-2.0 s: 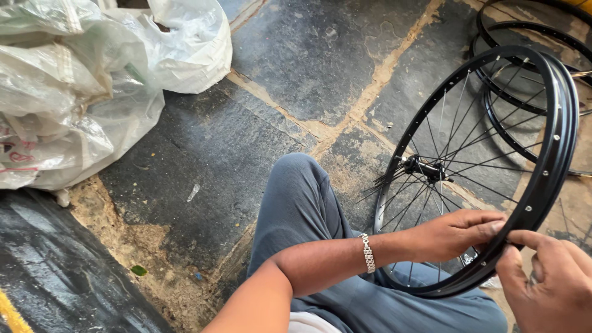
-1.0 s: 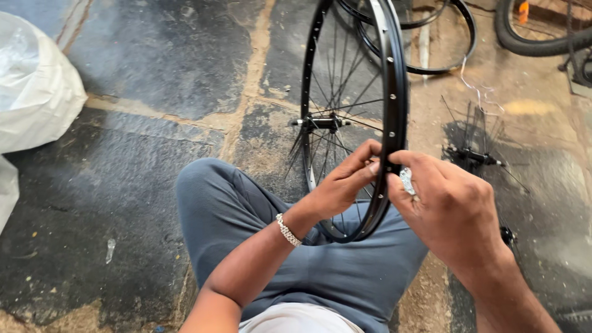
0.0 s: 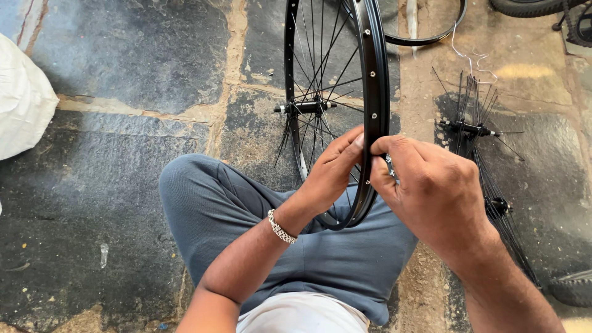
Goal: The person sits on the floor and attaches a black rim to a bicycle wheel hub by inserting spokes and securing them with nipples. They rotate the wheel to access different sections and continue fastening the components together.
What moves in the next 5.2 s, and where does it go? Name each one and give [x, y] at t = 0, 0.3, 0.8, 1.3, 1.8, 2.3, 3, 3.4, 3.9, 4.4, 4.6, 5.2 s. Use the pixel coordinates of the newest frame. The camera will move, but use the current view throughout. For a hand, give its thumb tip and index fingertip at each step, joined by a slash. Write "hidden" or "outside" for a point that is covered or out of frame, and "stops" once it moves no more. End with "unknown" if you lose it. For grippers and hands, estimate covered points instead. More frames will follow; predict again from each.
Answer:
small silver spoke nipple: hidden hidden hidden hidden hidden hidden hidden [373, 206] [381, 212] [359, 193] [360, 191] hidden
left hand: [364, 140]/[381, 146] [361, 144]/[378, 139] [356, 147]/[370, 140] [340, 135]/[357, 152] [346, 139]/[362, 152] [356, 180]/[350, 161] [350, 195]/[353, 190] [352, 195]/[362, 197] [343, 176]/[356, 183] [348, 173]/[358, 179] [351, 173]/[360, 179] [356, 172]/[365, 178]
right hand: [374, 159]/[380, 150] [376, 162]/[380, 146] [376, 166]/[392, 156] [331, 294]/[329, 298] [331, 300]/[329, 296] [381, 220]/[378, 212] [378, 202]/[376, 192] [385, 214]/[386, 204] [386, 219]/[400, 213] [359, 196]/[381, 198] [361, 193]/[379, 193] [362, 190]/[372, 173]

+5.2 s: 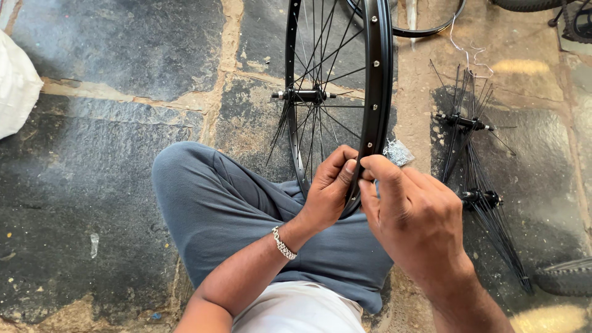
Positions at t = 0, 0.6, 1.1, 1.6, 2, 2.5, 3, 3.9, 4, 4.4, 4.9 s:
black spoked bicycle wheel: [331, 97] [330, 96] [332, 96] [333, 96] [331, 95] [339, 84] [335, 80] [335, 81] [342, 83] [334, 96] [335, 98]
left hand: [355, 162]/[364, 169] [354, 161]/[366, 168] [357, 160]/[369, 166] [360, 160]/[369, 168] [356, 166]/[369, 166] [364, 156]/[371, 157] [368, 144]/[372, 155] [363, 155]/[369, 151] [359, 163]/[367, 153] [354, 167]/[359, 173] [352, 167]/[359, 172]
right hand: [361, 180]/[373, 163] [364, 182]/[374, 161] [365, 183]/[375, 160] [364, 181]/[372, 167] [367, 177]/[373, 166] [375, 172]/[370, 157] [377, 153]/[372, 142] [372, 170]/[361, 147] [370, 179]/[357, 156] [352, 190]/[339, 163] [352, 190]/[341, 165]

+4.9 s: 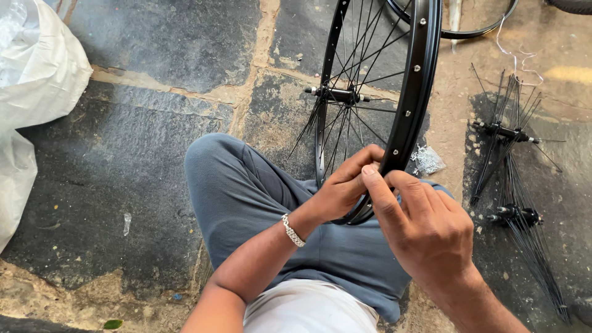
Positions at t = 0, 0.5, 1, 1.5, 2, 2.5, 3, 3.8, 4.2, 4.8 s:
black spoked bicycle wheel: [368, 99] [366, 99] [369, 99] [368, 101] [368, 103] [368, 101] [368, 97] [370, 96] [354, 97] [359, 98]
left hand: [379, 170]/[386, 176] [382, 163]/[393, 179] [375, 168]/[388, 175] [368, 168]/[385, 175] [371, 170]/[383, 181] [378, 176]/[394, 174] [401, 157]/[414, 160] [374, 158]/[371, 140] [325, 133]/[315, 124] [326, 124]/[306, 114]
right hand: [378, 194]/[369, 167] [373, 201]/[406, 177] [324, 231]/[348, 205] [325, 229]/[348, 201] [325, 229]/[356, 199] [336, 225]/[357, 200] [348, 223]/[371, 192] [354, 219]/[382, 187] [351, 215]/[376, 189] [354, 214]/[379, 188]

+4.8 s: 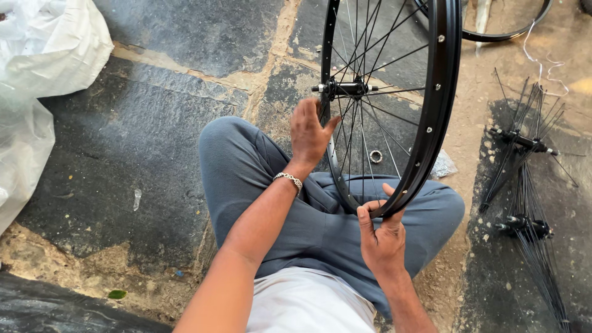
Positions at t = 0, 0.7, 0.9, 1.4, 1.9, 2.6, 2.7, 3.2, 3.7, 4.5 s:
black spoked bicycle wheel: [377, 93] [369, 94] [357, 93] [353, 95] [354, 97] [355, 96] [356, 97] [372, 97] stops
left hand: [340, 117]/[321, 105] [349, 129]/[345, 130] [344, 119]/[339, 123] [333, 128]/[312, 112] [313, 118]/[307, 109] [311, 116]/[310, 106] [313, 118]/[311, 106] [323, 107]/[323, 105] [331, 102]/[326, 104] [327, 97]/[320, 76]
right hand: [361, 209]/[389, 185] [358, 211]/[379, 188] [357, 210]/[376, 188] [356, 208]/[377, 194] [359, 208]/[385, 196] [359, 208]/[392, 190] [359, 207]/[391, 192] [364, 207]/[386, 190] [362, 207]/[382, 194] [362, 207]/[380, 191]

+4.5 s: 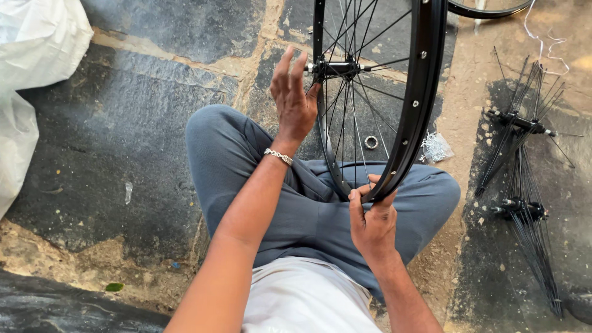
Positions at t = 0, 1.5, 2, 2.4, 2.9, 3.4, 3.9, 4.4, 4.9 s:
black spoked bicycle wheel: [368, 78] [369, 77] [383, 59] [379, 47] [358, 67] outside [363, 61] [362, 68] [357, 61]
left hand: [318, 81]/[310, 58] [441, 109]/[453, 18] [441, 135]/[420, 79] [420, 118]/[405, 79] [405, 95]/[386, 51] [409, 69]/[370, 41] [421, 114]/[397, 75] [439, 103]/[397, 74] [456, 88]/[401, 63]
right hand: [355, 193]/[373, 177] [350, 212]/[366, 177] [375, 100]/[374, 91] [362, 93]/[361, 82] [364, 90]/[359, 78] [364, 102]/[356, 96] [362, 103]/[359, 98] [372, 93]/[370, 92] [368, 83]/[369, 81]

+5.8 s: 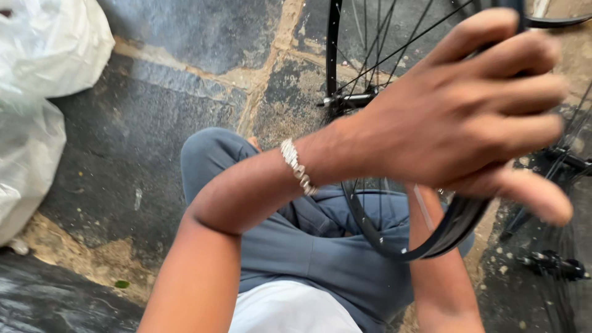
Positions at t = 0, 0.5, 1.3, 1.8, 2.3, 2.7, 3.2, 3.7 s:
black spoked bicycle wheel: [407, 106] [400, 105] [395, 87] [404, 89] [391, 89] [391, 91] [389, 93] [405, 97]
left hand: [524, 211]/[513, 124] [563, 208]/outside [323, 107]/[319, 107] [357, 134]/[348, 107] [348, 130]/[331, 103] [344, 118]/[345, 109] [340, 121]/[342, 121] [358, 136]/[368, 132]
right hand: [388, 122]/[401, 104] [462, 205]/[514, 151] [370, 214]/[394, 212] [365, 214]/[378, 217] [353, 216]/[362, 216] [351, 218]/[359, 215] [359, 218]/[365, 214] [366, 225]/[378, 214]

